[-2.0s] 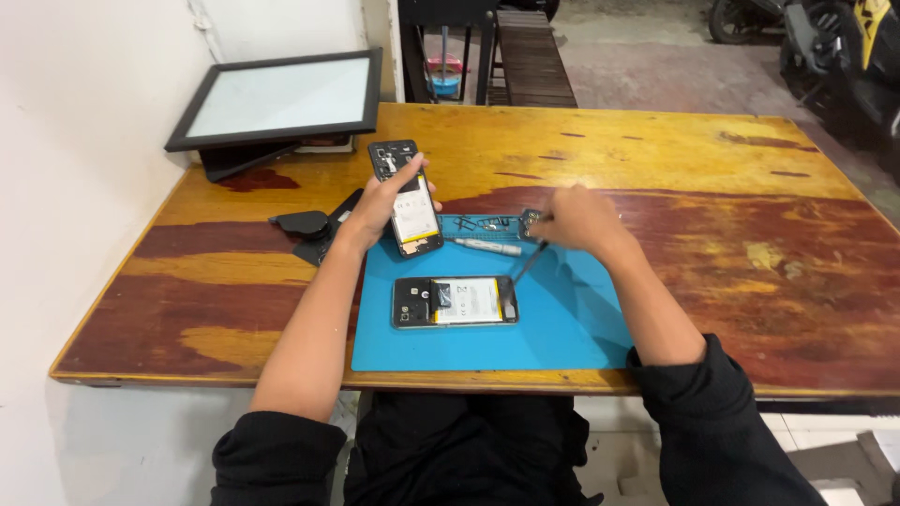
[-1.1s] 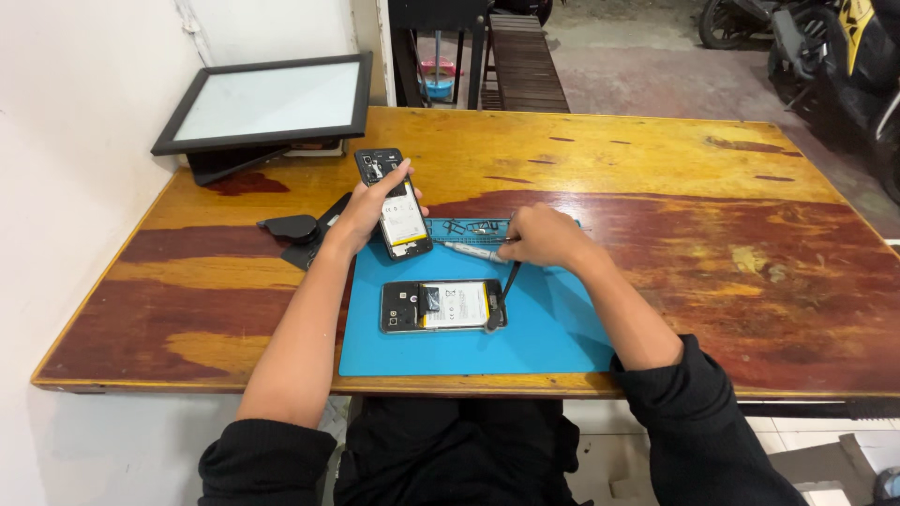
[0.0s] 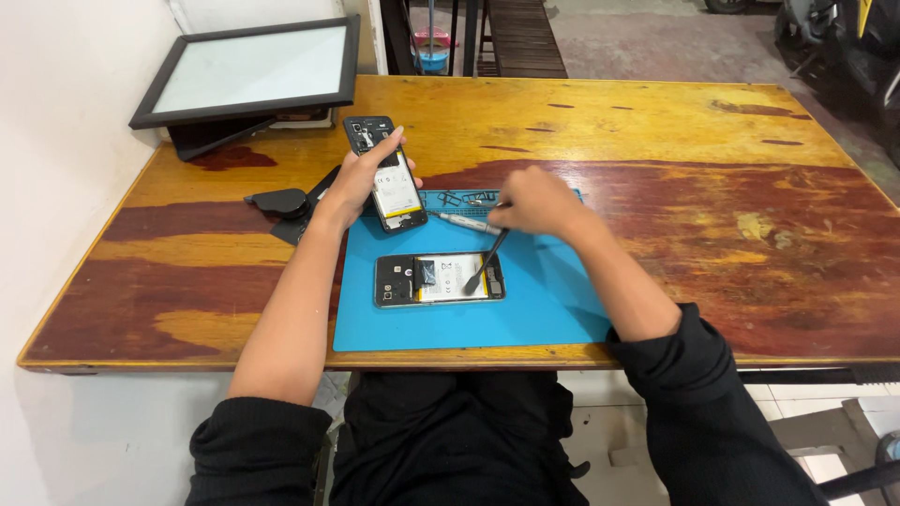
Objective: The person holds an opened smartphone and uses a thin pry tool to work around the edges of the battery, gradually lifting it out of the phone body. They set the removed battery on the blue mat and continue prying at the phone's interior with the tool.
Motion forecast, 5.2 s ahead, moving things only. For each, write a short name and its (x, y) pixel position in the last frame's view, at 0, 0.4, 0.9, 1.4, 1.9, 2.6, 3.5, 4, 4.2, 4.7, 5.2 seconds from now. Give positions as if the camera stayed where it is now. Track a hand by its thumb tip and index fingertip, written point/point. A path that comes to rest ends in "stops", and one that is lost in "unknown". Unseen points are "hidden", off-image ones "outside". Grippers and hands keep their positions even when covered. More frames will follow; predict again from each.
thin black brush tool: (492, 250) (516, 253) (511, 252) (480, 243) (497, 254) (499, 236) (494, 238) (501, 243) (505, 227) (515, 246) (517, 230)
right hand: (498, 219)/(513, 217) (518, 228)/(532, 222) (515, 223)/(525, 218) (495, 211)/(519, 211) (502, 228)/(520, 220) (512, 206)/(531, 204) (506, 207)/(528, 208) (500, 217)/(508, 198) (520, 196)/(529, 190) (518, 219)/(528, 207) (520, 192)/(532, 186)

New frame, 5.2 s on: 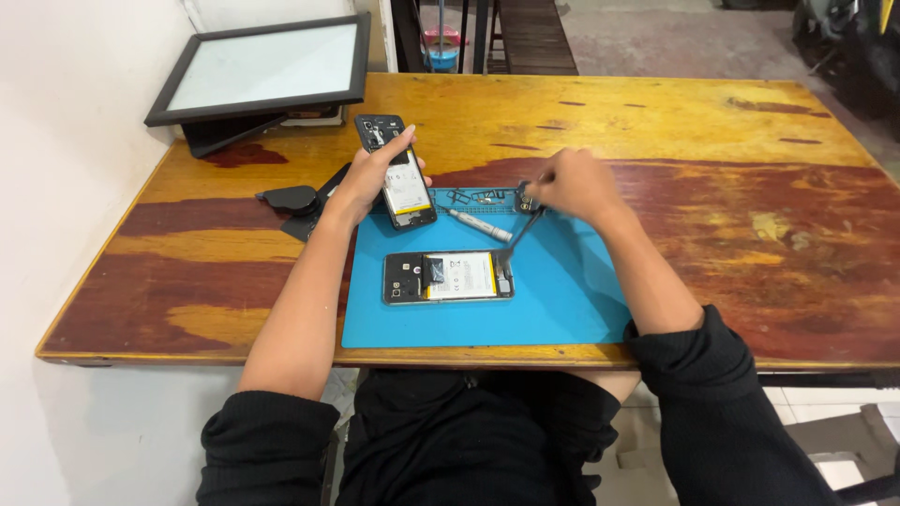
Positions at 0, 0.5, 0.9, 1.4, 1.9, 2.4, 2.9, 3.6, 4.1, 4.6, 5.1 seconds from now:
thin black brush tool: (526, 229) (525, 236) (518, 234) (515, 234) (514, 238) (502, 242) (497, 245) (500, 225) (498, 231) (503, 227) (488, 231)
right hand: (530, 190)/(542, 184) (525, 198)/(536, 190) (517, 197)/(529, 198) (512, 196)/(520, 193) (508, 201)/(517, 198) (502, 205)/(519, 208) (500, 212)/(514, 211) (510, 191)/(535, 198) (506, 204)/(526, 204) (512, 199)/(534, 203) (499, 196)/(525, 203)

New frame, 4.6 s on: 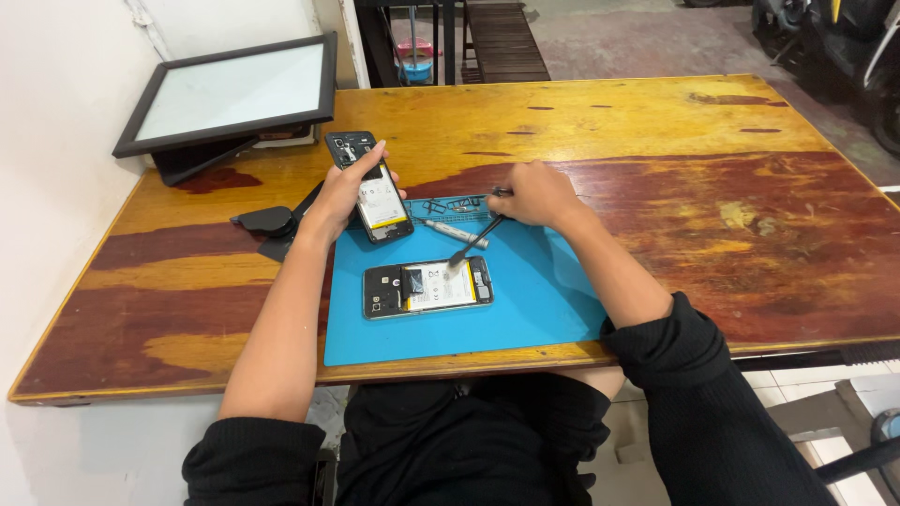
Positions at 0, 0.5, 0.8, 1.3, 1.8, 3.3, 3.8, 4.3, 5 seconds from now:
thin black brush tool: (484, 232) (470, 237) (465, 244) (467, 240) (480, 197) (526, 207) stops
silver precision screwdriver: (454, 233) (454, 233) (454, 233) (454, 233) (454, 233) (444, 226) (435, 225) stops
left hand: (381, 146)/(387, 157) (381, 146)/(387, 156) (381, 146)/(386, 157) (381, 145)/(387, 157) (381, 143)/(390, 152) (334, 129)/(406, 149) (357, 133)/(410, 150) (390, 149)/(412, 156) (394, 188)/(405, 154)
right hand: (491, 204)/(513, 207) (478, 202)/(504, 207) (478, 215)/(497, 212) (481, 210)/(504, 220) (500, 184)/(520, 181) (444, 227)/(447, 223) (437, 229)/(439, 226) (434, 231)/(437, 228) (447, 226)/(441, 223)

